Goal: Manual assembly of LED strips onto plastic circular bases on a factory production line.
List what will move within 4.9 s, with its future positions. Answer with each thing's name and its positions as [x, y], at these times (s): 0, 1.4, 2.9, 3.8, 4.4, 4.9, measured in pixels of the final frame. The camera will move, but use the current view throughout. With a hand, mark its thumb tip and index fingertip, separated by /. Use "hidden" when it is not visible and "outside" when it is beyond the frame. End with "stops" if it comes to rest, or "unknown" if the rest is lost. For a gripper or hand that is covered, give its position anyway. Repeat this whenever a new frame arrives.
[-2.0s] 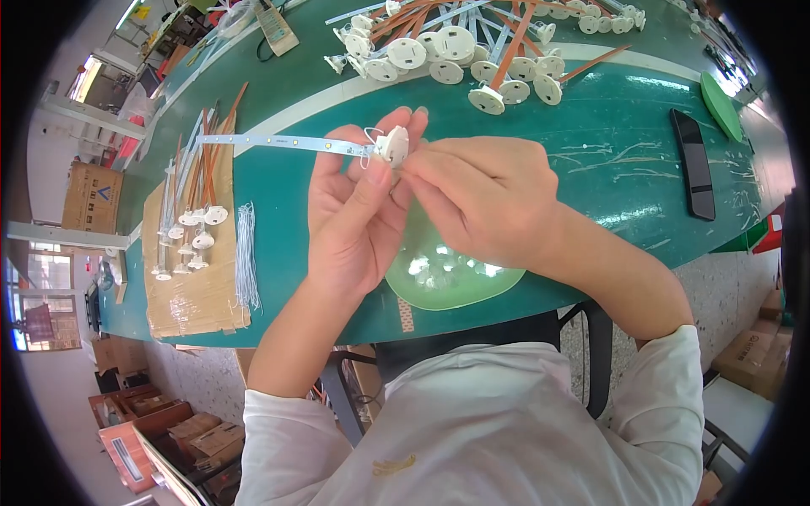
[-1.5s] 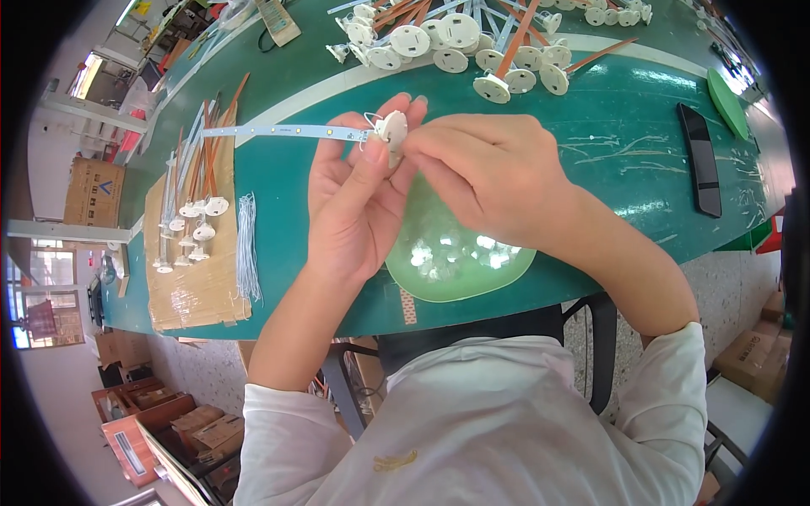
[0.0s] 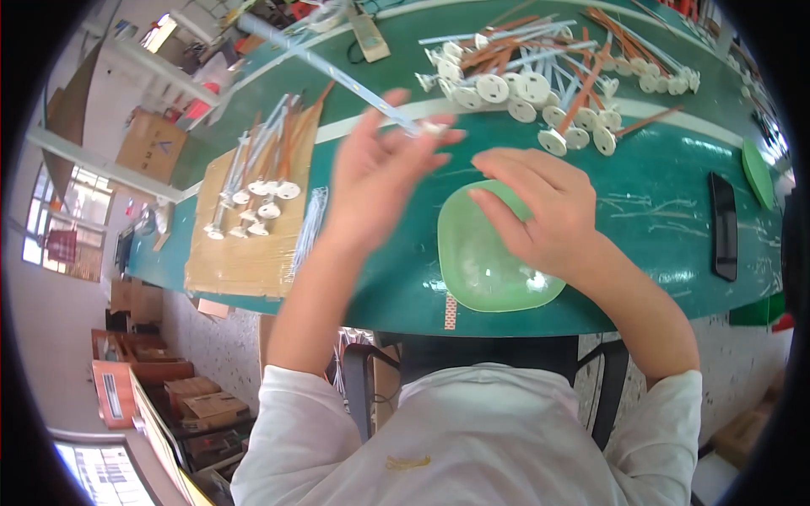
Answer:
LED strip with white round base: hidden hidden [456, 90] [428, 115] [437, 112] [403, 163]
left hand: [431, 134]/[421, 100] [552, 153]/[560, 131] [460, 188]/[496, 171] [464, 171]/[472, 140] [479, 184]/[484, 150] [460, 186]/[452, 119]
right hand: [489, 191]/[487, 165] [472, 219]/[491, 219] [503, 190]/[491, 178] [542, 272]/[541, 261] [535, 267]/[540, 261] [502, 188]/[498, 177]

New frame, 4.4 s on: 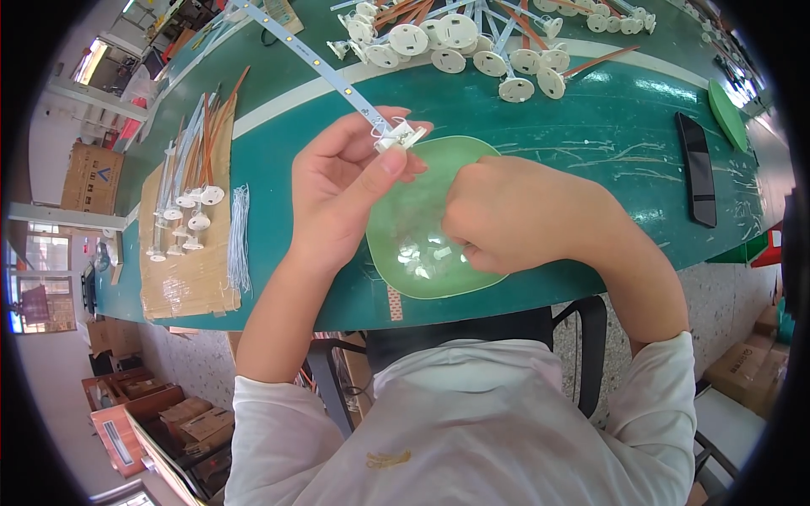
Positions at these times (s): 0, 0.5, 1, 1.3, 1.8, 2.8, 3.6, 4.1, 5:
LED strip with white round base: [329, 75] [292, 151] [281, 171] [284, 171] [286, 175] [193, 92] [208, 127] [218, 146] [218, 146]
left hand: [401, 153]/[405, 111] [372, 161]/[360, 80] [378, 163]/[372, 92] [378, 175]/[373, 97] [385, 195]/[381, 102] [285, 94]/[253, 71] [346, 27]/[350, 20] [391, 6]/[394, 3] [392, 159]/[401, 109]
right hand: [489, 238]/[493, 230] [432, 154]/[423, 140] [444, 183]/[424, 156] [448, 180]/[427, 148] [443, 184]/[425, 158] [434, 151]/[425, 142] [421, 200]/[427, 195] [418, 215]/[419, 204] [425, 152]/[425, 119]

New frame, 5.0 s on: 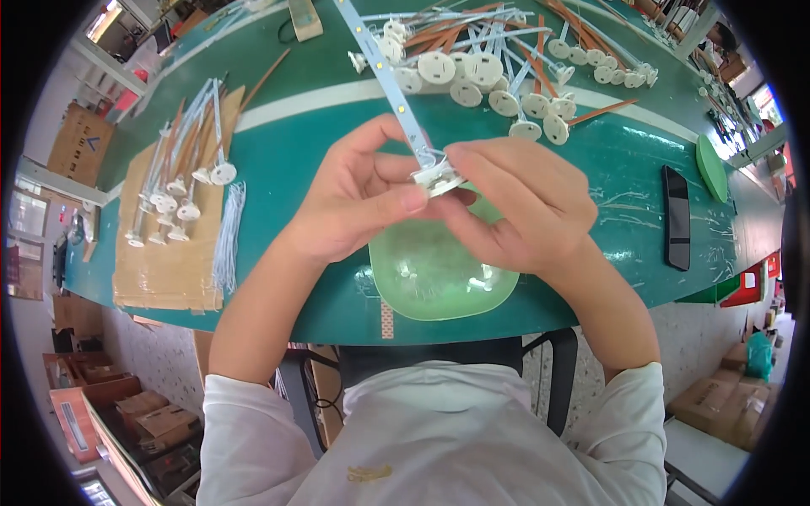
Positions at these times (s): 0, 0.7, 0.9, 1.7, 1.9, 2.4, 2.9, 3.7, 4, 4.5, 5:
LED strip with white round base: [395, 95] [400, 100] [382, 80] [380, 76] [375, 79] [316, 153] [332, 152] [335, 145] [346, 148] [218, 51] hidden
left hand: [419, 183]/[430, 136] [419, 175]/[426, 130] [423, 180]/[416, 122] [419, 168]/[414, 117] [412, 163]/[410, 114] [418, 171]/[419, 108] [421, 173]/[415, 111] [391, 167]/[413, 112] [409, 173]/[420, 122] [325, 107]/[297, 79] [233, 151]/[212, 156]
right hand: [446, 181]/[457, 151] [450, 172]/[451, 151] [474, 220]/[474, 188] [458, 218]/[442, 210] [456, 197]/[447, 189] [462, 165]/[451, 151] [452, 173]/[448, 167] [452, 184]/[446, 173] [459, 186]/[451, 172] [454, 164]/[459, 144] [450, 177]/[450, 170]

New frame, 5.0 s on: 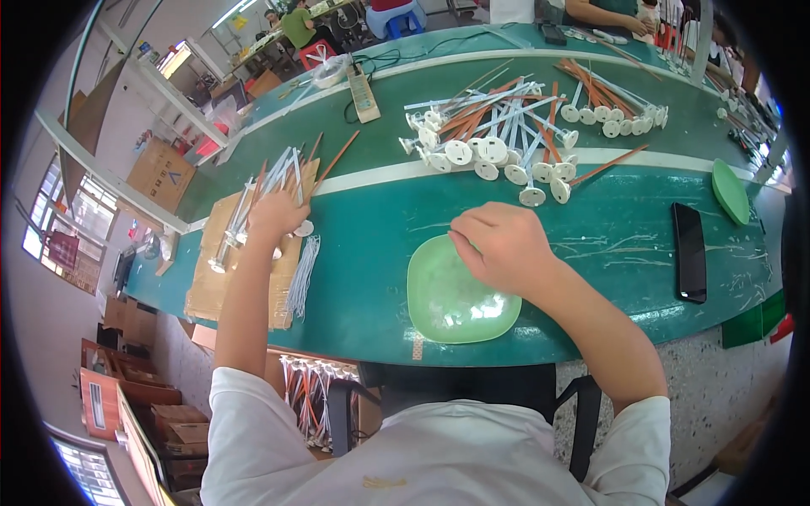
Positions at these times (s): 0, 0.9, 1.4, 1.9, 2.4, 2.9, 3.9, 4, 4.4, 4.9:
LED strip with white round base: hidden hidden hidden [502, 124] [445, 158] [400, 161] [375, 175] stops
left hand: [309, 211]/[290, 212] [290, 201]/[267, 189] [490, 171]/[493, 152] [373, 173]/[386, 148] [433, 220]/[451, 201] [430, 237]/[462, 206] [428, 211]/[432, 194] [431, 215]/[434, 196] [424, 213]/[429, 193] [433, 223]/[437, 200]
right hand: [465, 236]/[464, 231] [453, 260]/[462, 260] [450, 275]/[456, 271] [436, 246]/[458, 198] [463, 238]/[454, 209] [460, 239]/[454, 223] [499, 303]/[486, 291] [506, 310]/[496, 301] [486, 303]/[480, 301] [465, 271]/[466, 266]

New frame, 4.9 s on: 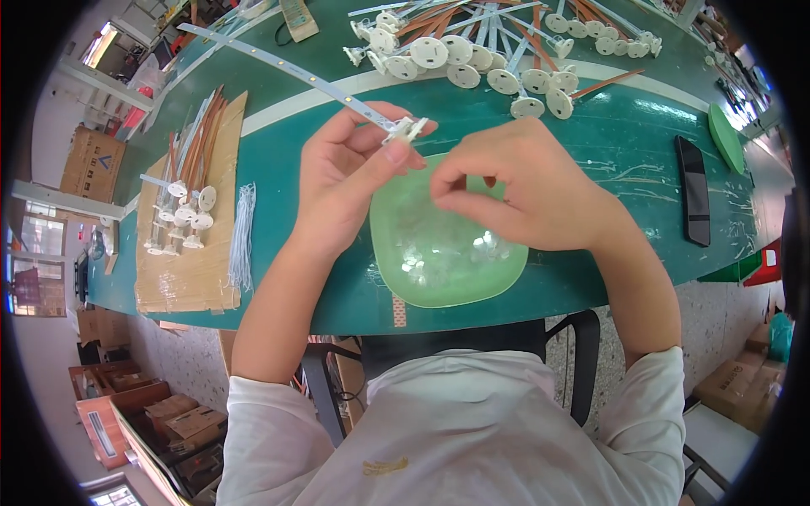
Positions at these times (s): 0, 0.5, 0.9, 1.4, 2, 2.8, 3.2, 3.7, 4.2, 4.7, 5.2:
LED strip with white round base: [316, 82] [319, 135] [303, 143] [300, 133] [299, 152] [162, 147] hidden hidden hidden hidden hidden
left hand: [407, 144]/[408, 112] [404, 165]/[399, 87] [421, 171]/[414, 106] [399, 174]/[413, 106] [405, 180]/[405, 108] [183, 145]/[175, 152] [176, 175]/[165, 184] [204, 205]/[200, 192] [327, 83]/[314, 47] [451, 77]/[462, 46] [358, 121]/[387, 99]
right hand: [458, 208]/[459, 201] [450, 152]/[444, 141] [447, 164]/[440, 155] [445, 176]/[435, 164] [442, 171]/[443, 165] [442, 153]/[443, 136] [439, 164]/[441, 156] [437, 173]/[436, 166] [423, 193]/[427, 187] [420, 205]/[425, 197] [430, 160]/[452, 112]

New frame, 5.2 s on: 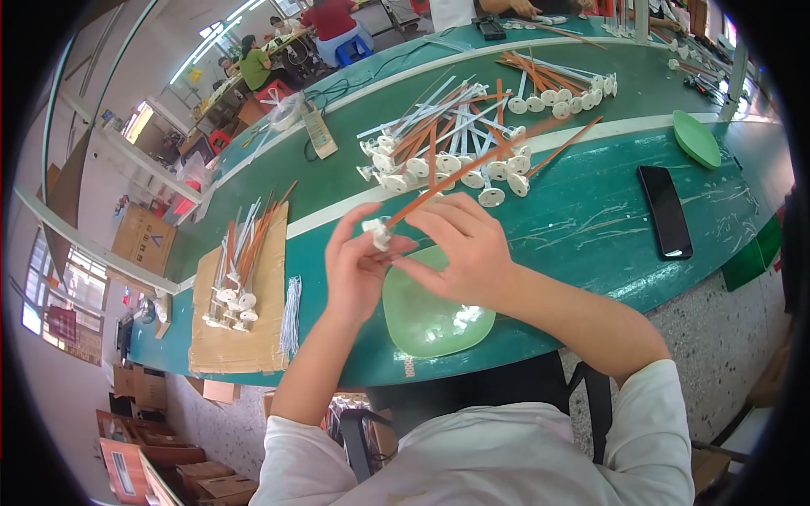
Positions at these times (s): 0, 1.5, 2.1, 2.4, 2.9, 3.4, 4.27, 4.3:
LED strip with white round base: [453, 178] [365, 206] [348, 208] [390, 199] [379, 199] [378, 201] [421, 206] [422, 206]
left hand: [366, 231]/[385, 213] [403, 277]/[411, 239] [412, 271]/[416, 239] [410, 270]/[409, 237] [410, 279]/[408, 237] [412, 274]/[406, 230] [424, 272]/[413, 242] [425, 272]/[413, 242]
right hand: [414, 253]/[417, 220] [431, 268]/[420, 265] [428, 278]/[421, 272] [431, 272]/[424, 266] [430, 259]/[421, 255] [428, 256]/[419, 240] [429, 242]/[427, 238] [430, 241]/[428, 237]

